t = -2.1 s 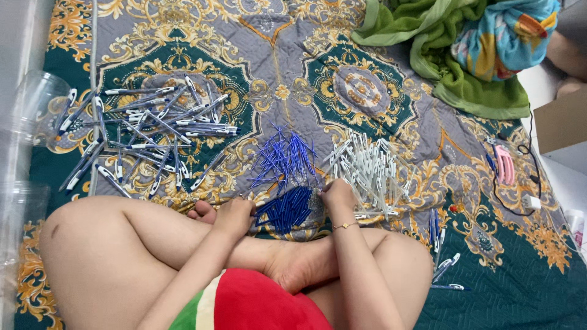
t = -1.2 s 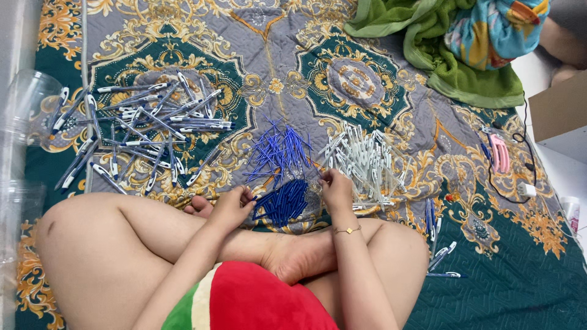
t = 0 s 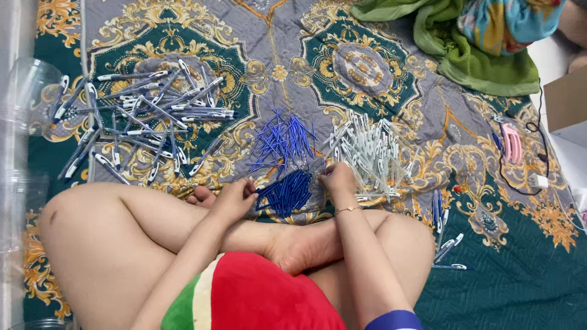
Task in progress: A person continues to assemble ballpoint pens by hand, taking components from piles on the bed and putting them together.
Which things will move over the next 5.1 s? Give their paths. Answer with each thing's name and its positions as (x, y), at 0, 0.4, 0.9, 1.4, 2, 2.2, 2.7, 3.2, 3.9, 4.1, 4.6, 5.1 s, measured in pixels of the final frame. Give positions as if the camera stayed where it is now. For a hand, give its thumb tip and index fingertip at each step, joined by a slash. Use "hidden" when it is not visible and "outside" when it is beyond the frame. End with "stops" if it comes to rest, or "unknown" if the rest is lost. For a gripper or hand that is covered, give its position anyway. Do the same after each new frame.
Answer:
dark blue pen plunger: (257, 191) (260, 190) (263, 189) (262, 180) (255, 175) (255, 177) (256, 178) (253, 186) (239, 181) (243, 182) stops
left hand: (255, 196)/(254, 193) (259, 196)/(260, 190) (266, 197)/(267, 188) (255, 178)/(260, 175) (247, 169)/(252, 167) (248, 171)/(253, 169) (250, 172)/(255, 170) (261, 187)/(263, 184) (253, 178)/(252, 175) (255, 179)/(254, 176) stops
right hand: (319, 176)/(324, 175) (316, 161)/(322, 163) (281, 177)/(284, 177) (282, 179)/(284, 178) (284, 188)/(286, 186) (282, 189)/(283, 187) (281, 190)/(282, 190) (284, 191)/(282, 196) (301, 179)/(299, 175) stops

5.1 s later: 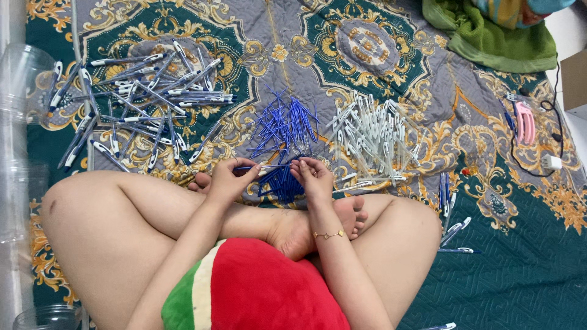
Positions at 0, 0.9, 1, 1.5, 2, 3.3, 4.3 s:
clear pen barrel with white clip: hidden hidden hidden hidden (358, 142) (270, 167) (267, 166)
thin blue ink refill: (274, 166) (274, 167) (272, 165) (263, 158) (260, 156) hidden hidden
left hand: (259, 167)/(259, 163) (262, 166)/(263, 167) (262, 166)/(264, 166) (249, 159)/(254, 164) (246, 163)/(249, 167) (255, 166)/(258, 176) (246, 155)/(250, 171)
right hand: (302, 161)/(301, 158) (294, 161)/(293, 157) (293, 156)/(292, 154) (338, 155)/(347, 159) (357, 145)/(358, 143) (303, 160)/(290, 160) (302, 168)/(285, 163)

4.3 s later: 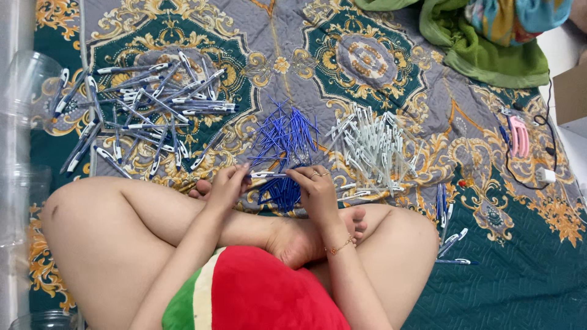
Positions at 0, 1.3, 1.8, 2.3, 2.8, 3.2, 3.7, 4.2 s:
clear pen barrel with white clip: (268, 174) (273, 171) (272, 171) (272, 171) (272, 172) (272, 172) (277, 181) (286, 244)
dark blue pen plunger: (248, 176) (253, 171) (253, 172) (253, 171) (253, 171) (254, 171) (258, 181) (250, 241)
left hand: (247, 163)/(251, 179) (255, 169)/(261, 164) (255, 168)/(261, 172) (256, 169)/(262, 174) (257, 169)/(263, 164) (258, 170)/(263, 163) (260, 186)/(266, 182) (249, 247)/(257, 243)
right hand: (303, 177)/(286, 172) (305, 179)/(288, 169) (306, 178)/(289, 169) (306, 176)/(290, 169) (306, 176)/(288, 171) (306, 179)/(287, 173) (310, 182)/(294, 178) (341, 247)/(328, 244)

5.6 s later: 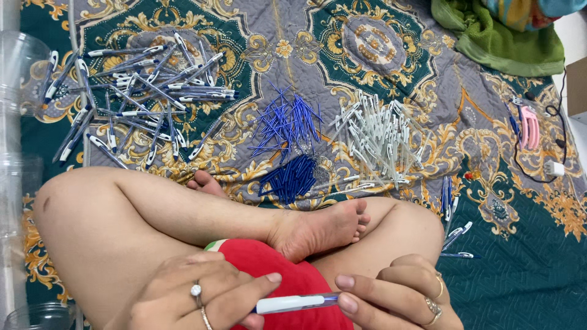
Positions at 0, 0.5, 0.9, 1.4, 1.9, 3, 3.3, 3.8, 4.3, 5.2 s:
clear pen barrel with white clip: (292, 303) (292, 315) (220, 183) hidden hidden hidden hidden hidden hidden hidden
dark blue pen plunger: (251, 308) (248, 320) hidden hidden hidden hidden hidden hidden hidden hidden
clear pen barrel with white clip: hidden hidden hidden hidden hidden (329, 139) (222, 148) (240, 151) (246, 164) (253, 168)
thin blue ink refill: hidden hidden hidden hidden hidden hidden hidden (273, 133) (284, 147) (290, 164)
left hand: (265, 316)/(275, 280) (243, 314)/(260, 297) (172, 190)/(177, 186) (231, 165)/(228, 179) (261, 182)/(261, 180) (262, 164)/(268, 169) (230, 147)/(246, 149) (237, 151)/(240, 143) (245, 165)/(247, 158) (251, 169)/(255, 164)
right hand: (363, 302)/(348, 293) (356, 302)/(343, 309) (374, 211)/(375, 191) (325, 156)/(329, 153) (328, 155)/(328, 154) (326, 161)/(336, 162) (243, 183)/(247, 177) (273, 135)/(278, 135) (293, 146)/(293, 147) (307, 159)/(304, 157)

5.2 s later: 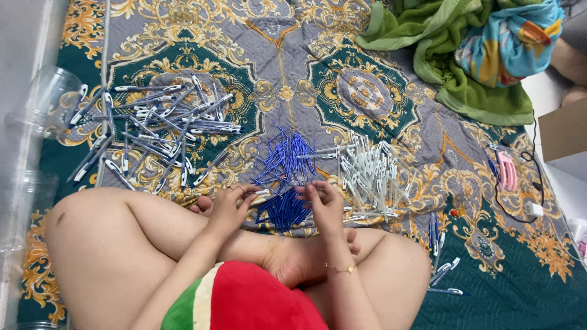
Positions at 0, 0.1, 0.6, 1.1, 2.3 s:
thin blue ink refill: (292, 191) (284, 190) (280, 194) hidden hidden
right hand: (307, 186)/(304, 185) (299, 183)/(296, 183) (282, 185)/(282, 185) (276, 189)/(277, 188) (273, 190)/(275, 191)

